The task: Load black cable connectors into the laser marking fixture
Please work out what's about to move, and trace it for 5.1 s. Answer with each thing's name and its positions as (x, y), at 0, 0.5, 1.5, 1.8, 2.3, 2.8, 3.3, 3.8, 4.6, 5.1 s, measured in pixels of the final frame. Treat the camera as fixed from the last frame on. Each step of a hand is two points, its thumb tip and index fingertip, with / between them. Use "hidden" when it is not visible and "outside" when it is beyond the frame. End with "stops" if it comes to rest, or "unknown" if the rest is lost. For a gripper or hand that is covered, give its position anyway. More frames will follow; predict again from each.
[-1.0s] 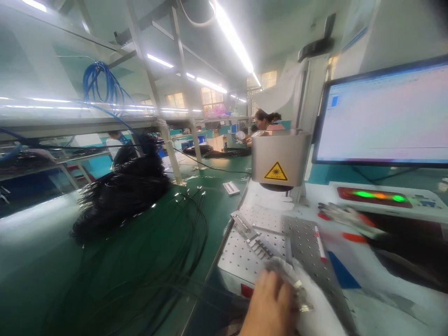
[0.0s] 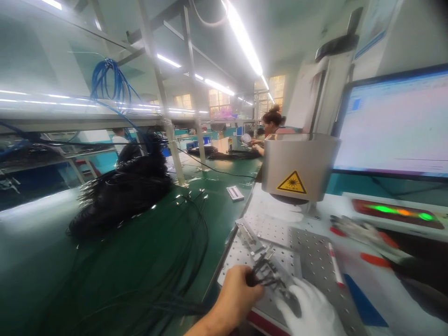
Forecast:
bundle of black cables with metal connectors: (258, 274) (261, 277) (257, 275) (259, 275) (259, 276) (264, 276) (265, 278) (253, 264) (262, 266) (263, 266)
left hand: (258, 289)/(256, 290) (259, 294)/(258, 297) (253, 294)/(254, 297) (253, 291)/(255, 295) (258, 287)/(256, 297) (266, 289)/(265, 297) (265, 286)/(262, 295) (259, 273)/(254, 281) (262, 278)/(258, 282) (261, 279)/(259, 280)
right hand: (282, 293)/(287, 288) (282, 296)/(289, 291) (302, 305)/(276, 286) (300, 298)/(278, 284) (305, 303)/(278, 282) (293, 297)/(275, 284) (282, 286)/(277, 279) (294, 300)/(274, 282) (289, 296)/(275, 282) (293, 296)/(274, 282)

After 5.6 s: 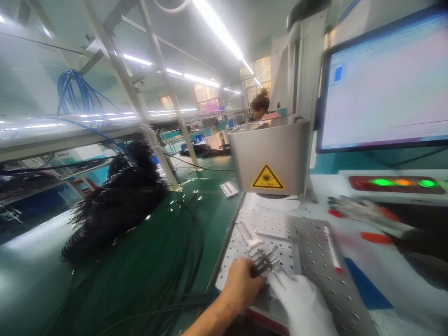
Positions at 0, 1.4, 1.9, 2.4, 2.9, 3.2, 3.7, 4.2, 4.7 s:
right hand: (288, 287)/(270, 275) (289, 286)/(273, 273) (286, 283)/(271, 276) (281, 272)/(276, 268) (278, 278)/(271, 275) (278, 275)/(272, 276) (283, 280)/(269, 276) (285, 284)/(269, 275) (299, 278)/(279, 258)

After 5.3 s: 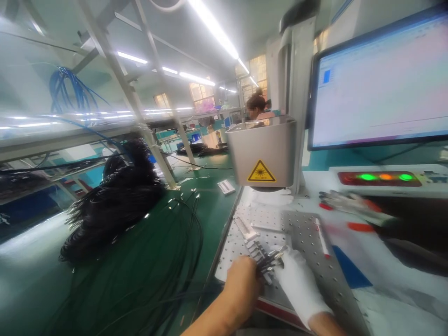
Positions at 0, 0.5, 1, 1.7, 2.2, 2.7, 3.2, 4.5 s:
bundle of black cables with metal connectors: (263, 264) (265, 263) (262, 263) (265, 261) (267, 261) (254, 259) (255, 259) (257, 257)
right hand: (281, 260)/(278, 256) (281, 261)/(274, 258) (280, 262)/(272, 259) (283, 261)/(273, 255) (277, 261)/(275, 258) (273, 259)/(270, 260) (273, 260)/(267, 263) (273, 261)/(269, 266)

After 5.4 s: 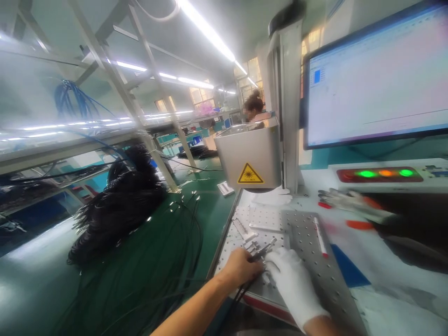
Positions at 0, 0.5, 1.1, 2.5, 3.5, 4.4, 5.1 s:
bundle of black cables with metal connectors: (255, 258) (255, 260) (242, 255) (252, 263) (248, 258) (250, 260) (242, 259)
left hand: (262, 268)/(255, 274) (264, 268)/(257, 271) (242, 261)/(241, 267) (249, 272)/(250, 269) (242, 263)/(244, 262) (247, 267)/(249, 265) (236, 258)/(240, 256)
right hand: (271, 259)/(265, 262) (271, 263)/(266, 267) (272, 261)/(267, 260) (281, 269)/(269, 258) (284, 268)/(267, 257) (281, 270)/(261, 256) (282, 266)/(261, 255)

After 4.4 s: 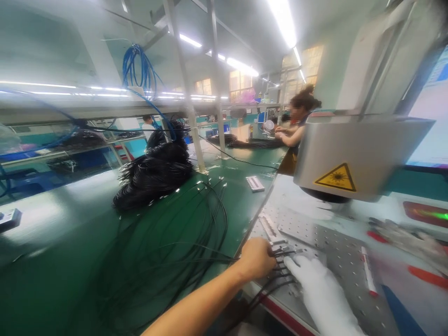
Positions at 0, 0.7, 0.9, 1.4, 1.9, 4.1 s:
bundle of black cables with metal connectors: (276, 260) (268, 256) (269, 259) (271, 260) (271, 260) (273, 265)
left hand: (272, 266)/(272, 264) (262, 253)/(265, 253) (261, 257)/(264, 257) (263, 259)/(266, 261) (266, 255)/(266, 255) (272, 256)/(273, 260)
right hand: (305, 282)/(283, 260) (310, 279)/(284, 259) (314, 281)/(284, 260) (309, 275)/(281, 257) (306, 274)/(277, 255) (312, 268)/(283, 249)

